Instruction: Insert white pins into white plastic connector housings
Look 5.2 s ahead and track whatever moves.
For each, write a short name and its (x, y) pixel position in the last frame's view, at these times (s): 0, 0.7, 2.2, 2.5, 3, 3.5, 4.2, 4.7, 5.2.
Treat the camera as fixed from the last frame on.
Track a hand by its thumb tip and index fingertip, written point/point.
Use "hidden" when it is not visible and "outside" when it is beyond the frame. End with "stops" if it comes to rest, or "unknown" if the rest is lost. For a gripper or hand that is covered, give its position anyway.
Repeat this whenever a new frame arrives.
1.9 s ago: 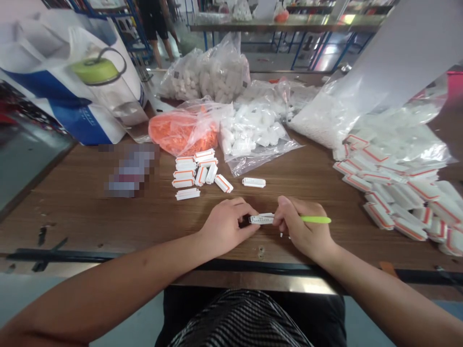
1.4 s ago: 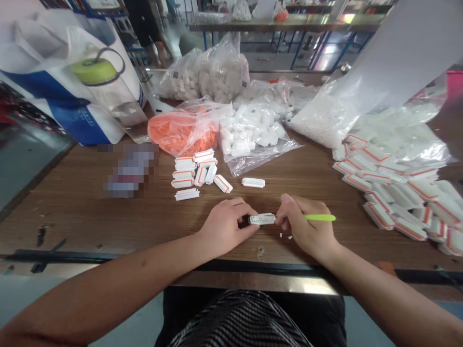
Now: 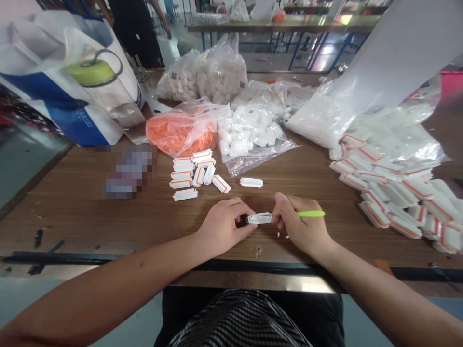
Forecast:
green-handled pick tool: (304, 214) (308, 217) (314, 213) (307, 214) (304, 217) (310, 215) (309, 215) (311, 219) (310, 213)

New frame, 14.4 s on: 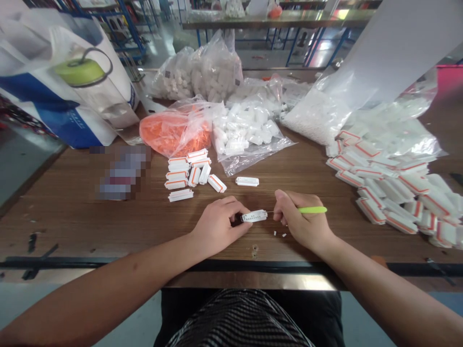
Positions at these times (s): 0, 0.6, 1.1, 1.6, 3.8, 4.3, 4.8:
white plastic connector housing: (254, 216) (254, 217) (254, 216) (255, 215) (251, 193) (249, 192) (248, 189)
green-handled pick tool: (304, 210) (304, 213) (305, 209) (305, 185) (295, 186) stops
left hand: (249, 222)/(252, 218) (248, 221)/(252, 218) (248, 221)/(251, 219) (259, 219)/(257, 214) (256, 194)/(253, 197) (255, 192)/(251, 198) (253, 190)/(251, 195)
right hand: (276, 192)/(278, 219) (274, 195)/(280, 224) (279, 190)/(282, 218) (309, 180)/(293, 177) unknown

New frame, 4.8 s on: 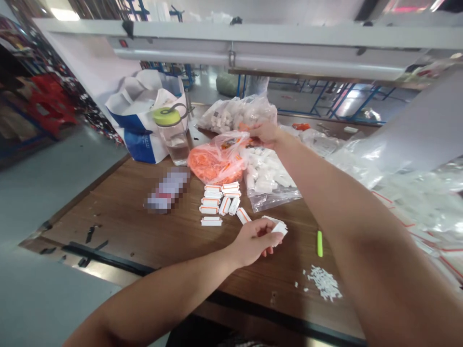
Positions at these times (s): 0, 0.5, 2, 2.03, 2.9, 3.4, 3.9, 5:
white plastic connector housing: (279, 230) (275, 223) (276, 224) (277, 224) (280, 231) (287, 237) stops
handful of orange plastic frames: hidden (375, 253) (384, 272) stops
single orange plastic frame: hidden hidden hidden hidden (332, 233) (312, 236) (293, 236) (294, 237)
left hand: (285, 234)/(280, 236) (285, 225)/(277, 227) (286, 225)/(276, 226) (286, 225)/(277, 227) (288, 230)/(282, 233) (296, 245)/(290, 228) (298, 250)/(289, 233) (296, 250)/(288, 233)

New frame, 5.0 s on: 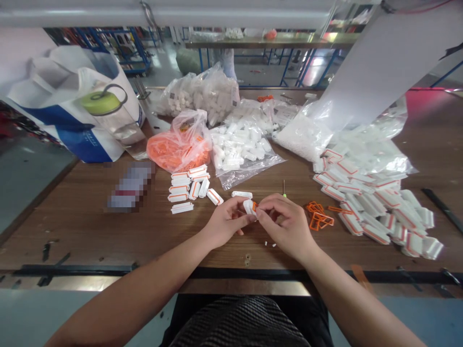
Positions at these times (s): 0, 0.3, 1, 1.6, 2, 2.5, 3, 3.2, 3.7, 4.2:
single orange plastic frame: (255, 206) (253, 206) (255, 208) (256, 212) (258, 215) (247, 204) stops
left hand: (258, 217)/(254, 205) (258, 217)/(253, 204) (257, 219)/(255, 208) (255, 218)/(257, 204) (258, 221)/(261, 210) (247, 205)/(247, 193) (247, 203)/(246, 196) (247, 204)/(246, 197) (245, 202)/(248, 194) (247, 209)/(250, 193)
right hand: (259, 210)/(257, 215) (256, 209)/(255, 212) (255, 210)/(252, 206) (257, 211)/(254, 208) (255, 212)/(258, 214) (255, 214)/(251, 213) (255, 216)/(250, 218) (255, 216)/(254, 221) (252, 217)/(249, 219) (252, 215)/(253, 218)

